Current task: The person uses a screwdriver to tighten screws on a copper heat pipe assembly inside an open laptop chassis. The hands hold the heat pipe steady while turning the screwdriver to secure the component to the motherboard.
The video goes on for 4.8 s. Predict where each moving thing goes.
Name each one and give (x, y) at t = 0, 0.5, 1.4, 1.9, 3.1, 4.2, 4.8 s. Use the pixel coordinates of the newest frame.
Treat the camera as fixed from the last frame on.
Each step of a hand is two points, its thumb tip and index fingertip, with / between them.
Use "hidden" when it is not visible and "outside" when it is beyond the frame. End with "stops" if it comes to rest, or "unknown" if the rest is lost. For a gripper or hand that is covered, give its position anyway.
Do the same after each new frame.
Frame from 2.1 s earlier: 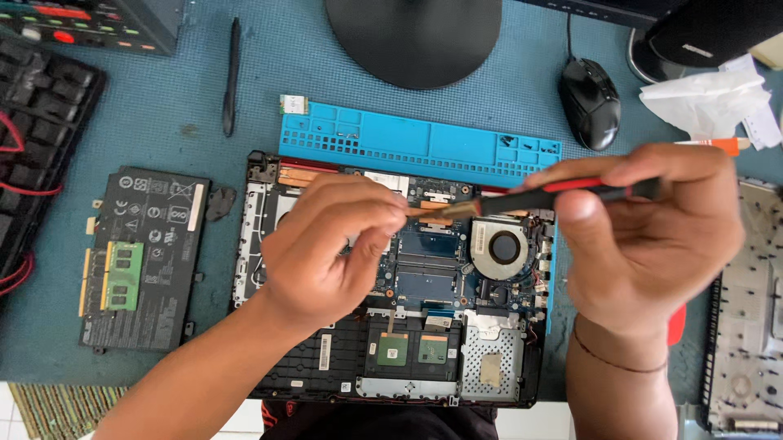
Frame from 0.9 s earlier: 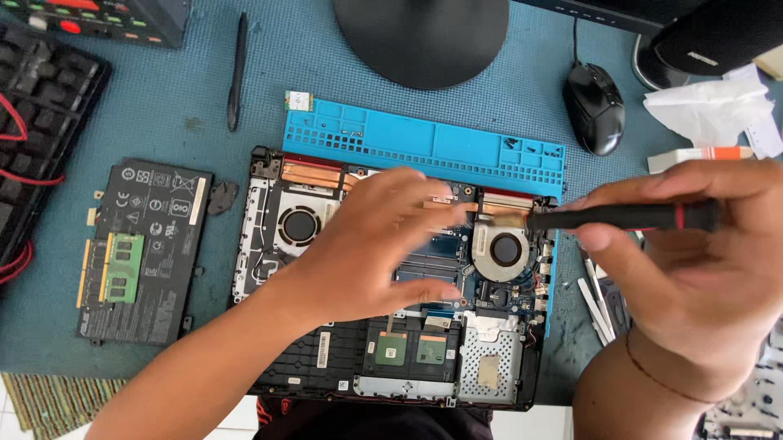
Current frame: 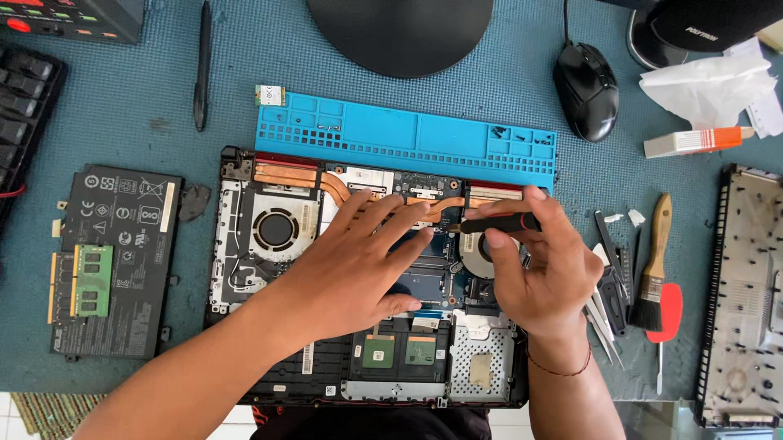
black and red screwdriver: (489, 225) (473, 226) (460, 231) stops
right hand: (499, 228)/(532, 192) (482, 231)/(509, 195) (469, 241)/(483, 219) (474, 233)/(495, 211) (459, 242)/(495, 213) (487, 240)/(492, 209) (479, 235)/(495, 213)

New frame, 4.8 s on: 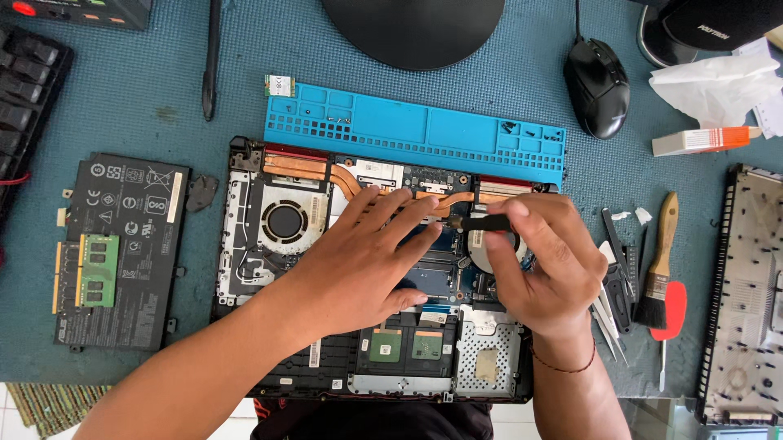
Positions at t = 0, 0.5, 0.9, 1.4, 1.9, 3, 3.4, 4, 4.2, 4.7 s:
black and red screwdriver: (478, 224) (498, 220) (466, 226) (451, 225) (426, 224) (436, 224) (436, 224) (518, 176) (515, 176) (506, 178)
left hand: (421, 298)/(432, 229) (428, 277)/(402, 232) (416, 261)/(401, 225) (417, 265)/(404, 222) (418, 261)/(407, 218) (415, 262)/(405, 223) (415, 263)/(407, 222) (424, 269)/(416, 218) (430, 290)/(437, 224) (429, 287)/(439, 225)
right hand: (493, 230)/(512, 208) (518, 234)/(563, 205) (480, 237)/(513, 209) (471, 236)/(491, 211) (426, 229)/(435, 203) (452, 231)/(463, 195) (438, 228)/(463, 203) (541, 178)/(594, 139) (534, 179)/(586, 135) (520, 185)/(562, 142)

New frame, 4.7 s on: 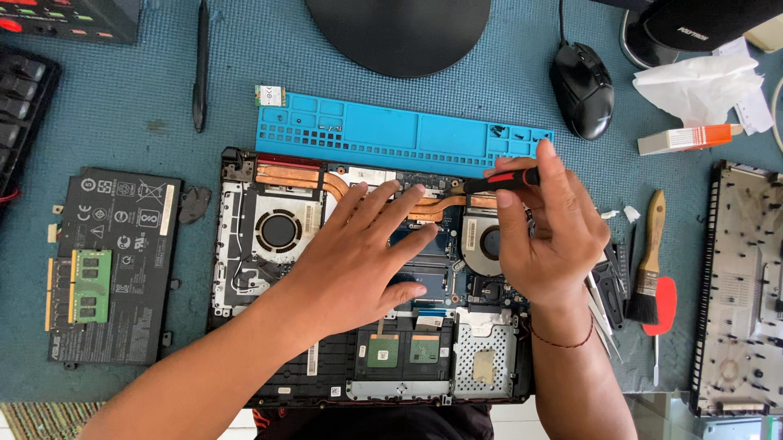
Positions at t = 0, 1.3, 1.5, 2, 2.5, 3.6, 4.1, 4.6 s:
black and red screwdriver: (495, 182) (478, 188) (473, 189) (476, 190) (471, 191) (491, 183) (458, 173) (456, 171)
right hand: (510, 188)/(548, 146) (484, 196)/(500, 164) (482, 193)/(492, 170) (472, 191)/(492, 168) (469, 190)/(487, 170) (495, 183)/(526, 152) (463, 175)/(493, 131) (460, 172)/(489, 131)

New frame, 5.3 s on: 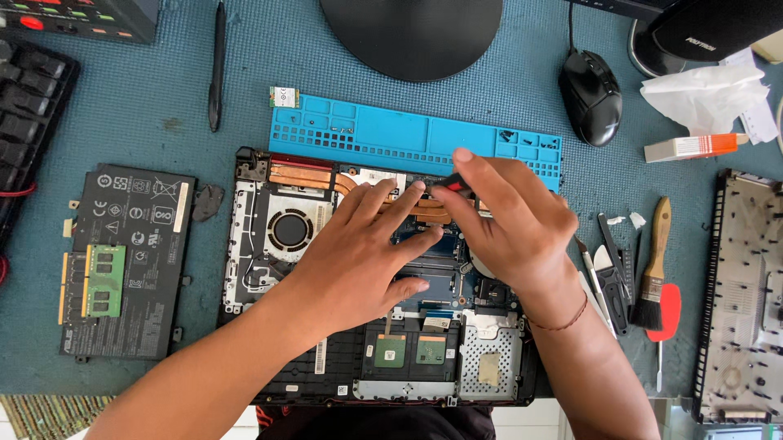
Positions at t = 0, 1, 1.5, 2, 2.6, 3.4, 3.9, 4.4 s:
right hand: (439, 184)/(466, 158) (460, 176)/(471, 143) (456, 183)/(466, 150) (451, 184)/(465, 158) (470, 177)/(474, 145) (466, 177)/(468, 146) (445, 183)/(462, 156) (440, 183)/(461, 153)

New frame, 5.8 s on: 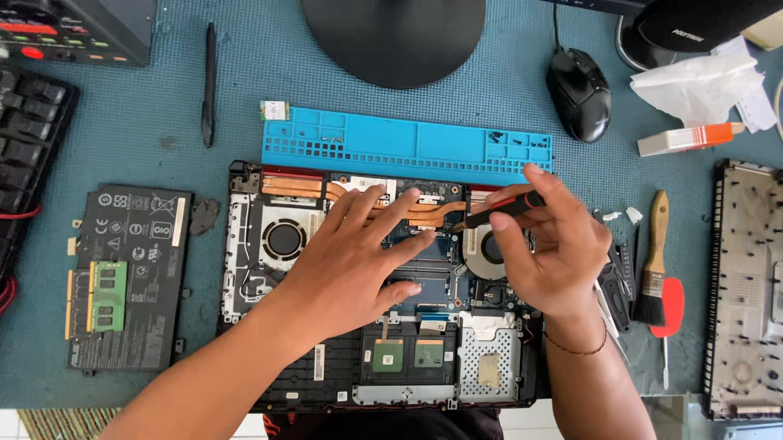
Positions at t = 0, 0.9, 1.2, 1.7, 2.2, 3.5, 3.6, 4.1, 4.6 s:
black and red screwdriver: (497, 213) (466, 238) (465, 242) (474, 230) (475, 231) (485, 232) (493, 230) (455, 227) (435, 226)
left hand: (416, 289)/(432, 236) (417, 287)/(433, 236) (417, 289)/(434, 235) (419, 289)/(441, 231) (420, 284)/(421, 223) (418, 282)/(405, 231) stops
right hand: (501, 213)/(534, 169) (477, 244)/(479, 221) (469, 248)/(478, 231) (462, 230)/(495, 208) (471, 245)/(496, 202) (479, 237)/(516, 212) (500, 236)/(547, 209) (457, 231)/(483, 204) (445, 227)/(455, 190)

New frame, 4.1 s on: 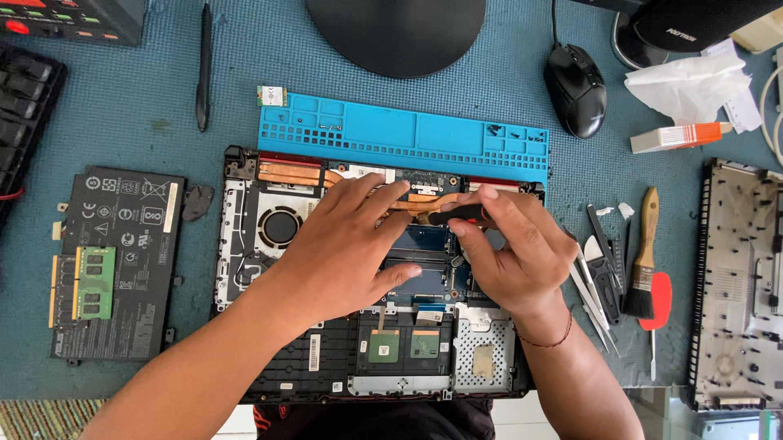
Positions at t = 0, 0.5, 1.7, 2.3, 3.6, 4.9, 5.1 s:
black and red screwdriver: (455, 215) (437, 212) (429, 217) stops
right hand: (457, 219)/(485, 191) (446, 214)/(458, 175) (430, 224)/(448, 193) (437, 225)/(440, 198) (444, 220)/(439, 195) (437, 219)/(440, 198) (443, 227)/(439, 198)

